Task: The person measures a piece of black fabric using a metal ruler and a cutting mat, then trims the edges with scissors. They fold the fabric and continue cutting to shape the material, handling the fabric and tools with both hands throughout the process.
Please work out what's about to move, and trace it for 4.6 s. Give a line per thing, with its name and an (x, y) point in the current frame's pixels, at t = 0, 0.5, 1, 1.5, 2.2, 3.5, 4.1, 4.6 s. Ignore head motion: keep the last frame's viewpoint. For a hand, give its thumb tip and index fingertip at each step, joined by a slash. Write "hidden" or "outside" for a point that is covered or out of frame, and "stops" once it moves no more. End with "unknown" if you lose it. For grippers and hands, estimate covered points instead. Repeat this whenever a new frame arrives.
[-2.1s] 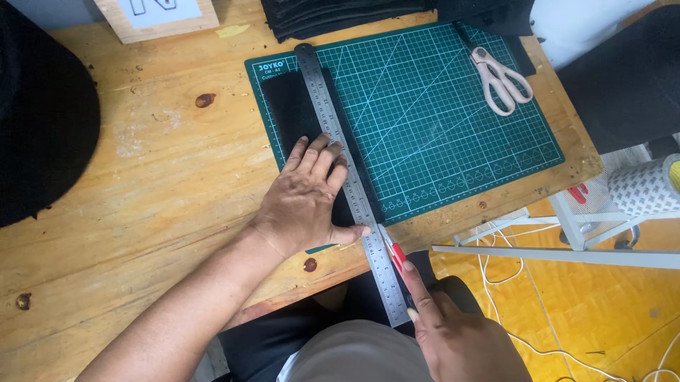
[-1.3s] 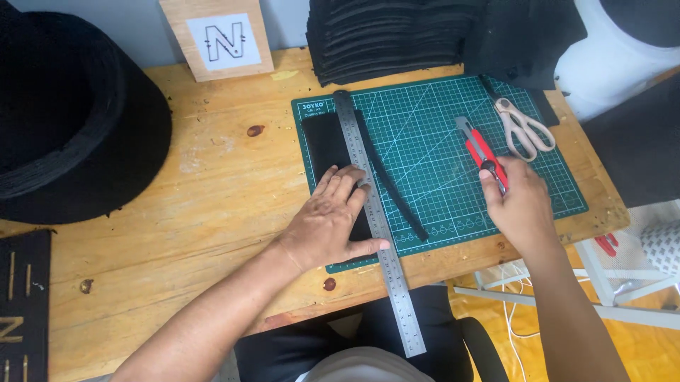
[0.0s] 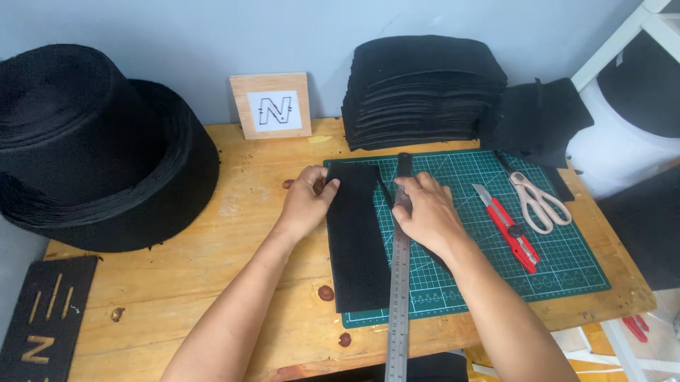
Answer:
black rectangular fabric piece: (358, 236) (347, 227) (322, 218) (322, 218) (348, 223) (375, 272) (388, 270) (385, 262)
thin black fabric strip: (387, 194) (382, 192) (378, 189) (372, 190) (383, 215) hidden hidden (412, 261)
metal ruler: (401, 265) (387, 259) (399, 256) (393, 260) stops
pale pink scissors: (529, 193) (529, 193) (529, 193) (529, 193) (529, 193) (529, 193) (529, 193) (508, 168)
left hand: (335, 184)/(334, 183) (325, 168)/(328, 166) (305, 160)/(305, 158) (299, 156)/(299, 152) (324, 163)/(316, 158) (382, 207)/(385, 196) (382, 204)/(385, 190) (354, 190)/(357, 184)
right hand: (397, 209)/(397, 184) (376, 227)/(385, 192) (388, 219)/(394, 193) (379, 216)/(377, 209) (423, 184)/(427, 146) (396, 207)/(390, 198) (385, 215)/(383, 203) (506, 178)/(508, 173)

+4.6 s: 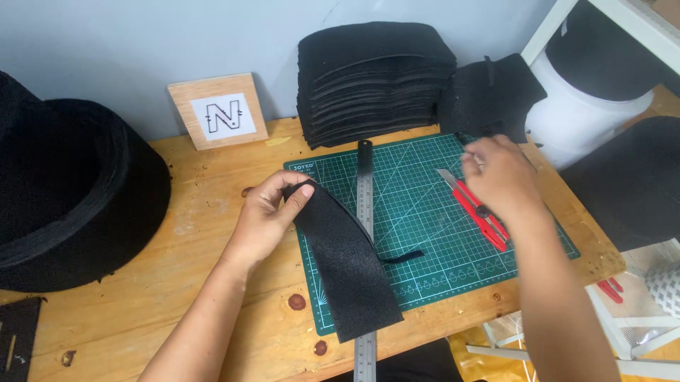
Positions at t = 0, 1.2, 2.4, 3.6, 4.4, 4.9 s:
black rectangular fabric piece: (348, 260) (333, 259) (293, 234) (305, 248) (304, 259) (305, 266)
thin black fabric strip: (378, 255) (360, 250) hidden hidden hidden hidden
pale pink scissors: (467, 149) (495, 177) (343, 222) (326, 216) (322, 219) (321, 219)
left hand: (309, 190)/(313, 182) (298, 188)/(303, 183) (250, 164)/(256, 150) (290, 184)/(287, 176) (294, 191)/(292, 191) (295, 192)/(294, 193)
right hand: (464, 158)/(468, 153) (503, 206)/(494, 167) (364, 246)/(343, 226) (344, 240)/(326, 219) (340, 242)/(324, 219) (338, 241)/(321, 222)

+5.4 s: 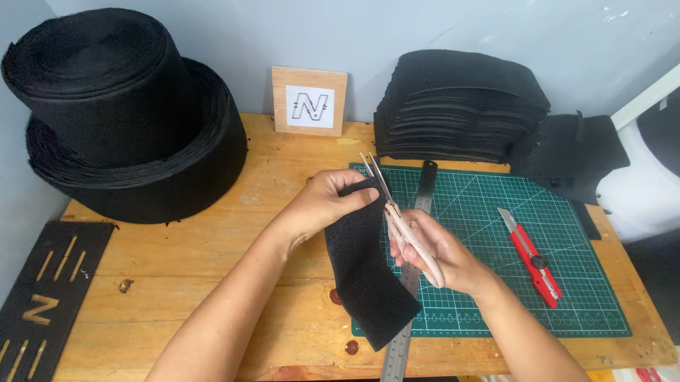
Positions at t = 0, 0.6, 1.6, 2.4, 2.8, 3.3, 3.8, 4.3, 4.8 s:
black rectangular fabric piece: (364, 265) (362, 270) (361, 273) stops

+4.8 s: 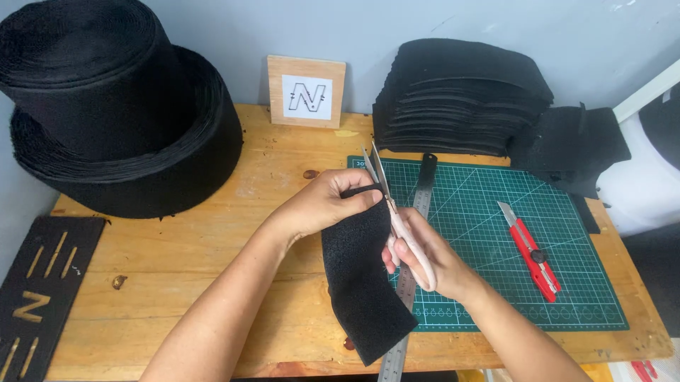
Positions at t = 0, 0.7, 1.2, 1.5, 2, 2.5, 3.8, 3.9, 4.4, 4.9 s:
black rectangular fabric piece: (361, 275) (363, 276) (365, 263) (375, 257) (395, 256) (360, 199) (355, 195) (358, 197) (367, 193) (372, 213)
thin black fabric strip: hidden hidden (393, 199) (393, 199) (393, 199) (393, 199) outside outside hidden hidden
pale pink scissors: (398, 220) (403, 213) (462, 202) (480, 205) (491, 211) stops
left hand: (378, 199)/(375, 204) (382, 200)/(378, 206) (354, 189)/(360, 190) (360, 183)/(366, 176) (381, 185)/(388, 166) (359, 163)/(363, 158) (348, 158)/(346, 158) (350, 160)/(352, 159) (356, 163)/(358, 162) (374, 180)/(377, 172)
right hand: (397, 244)/(381, 230) (398, 236)/(386, 218) (461, 221)/(474, 201) (477, 230)/(492, 203) (398, 232)/(400, 232) (455, 187)/(450, 174) outside outside outside (422, 170)/(433, 135)

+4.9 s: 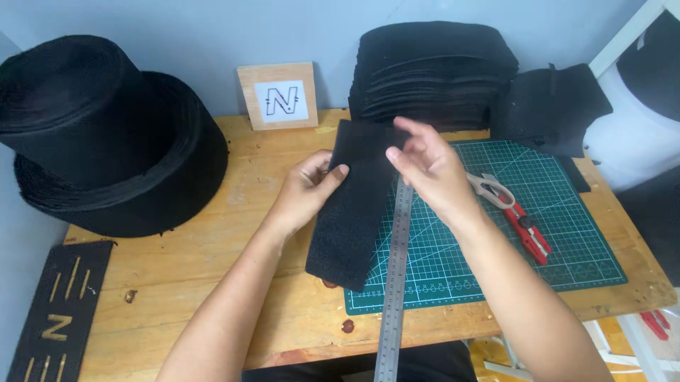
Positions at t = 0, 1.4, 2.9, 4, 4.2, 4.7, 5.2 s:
black rectangular fabric piece: (355, 202) (373, 145) (361, 153) (361, 155) (361, 154) (362, 157) (366, 153)
left hand: (352, 170)/(354, 162) (307, 148)/(300, 139) (284, 131)/(285, 121) (282, 144)/(287, 125) (282, 144)/(287, 126) (285, 145)/(291, 133) (295, 143)/(294, 131)
right hand: (391, 154)/(400, 119) (443, 139)/(448, 134) (430, 144)/(436, 133) (436, 143)/(437, 134) stops

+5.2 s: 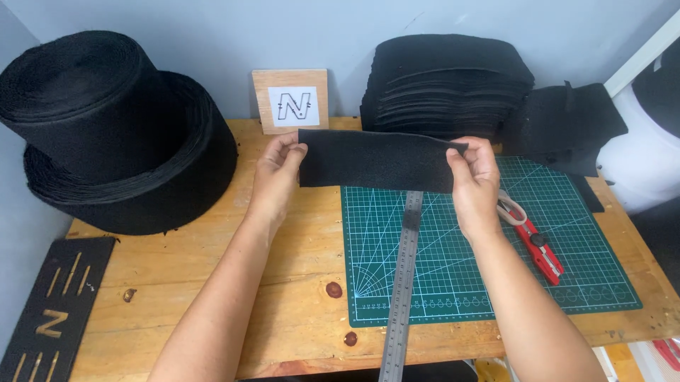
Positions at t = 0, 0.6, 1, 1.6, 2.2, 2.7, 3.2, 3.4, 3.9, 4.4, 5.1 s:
black rectangular fabric piece: (377, 161) (377, 158) (375, 159) (373, 158) (375, 161) (375, 166) (370, 169) (370, 170) (366, 171) (367, 172) (372, 179)

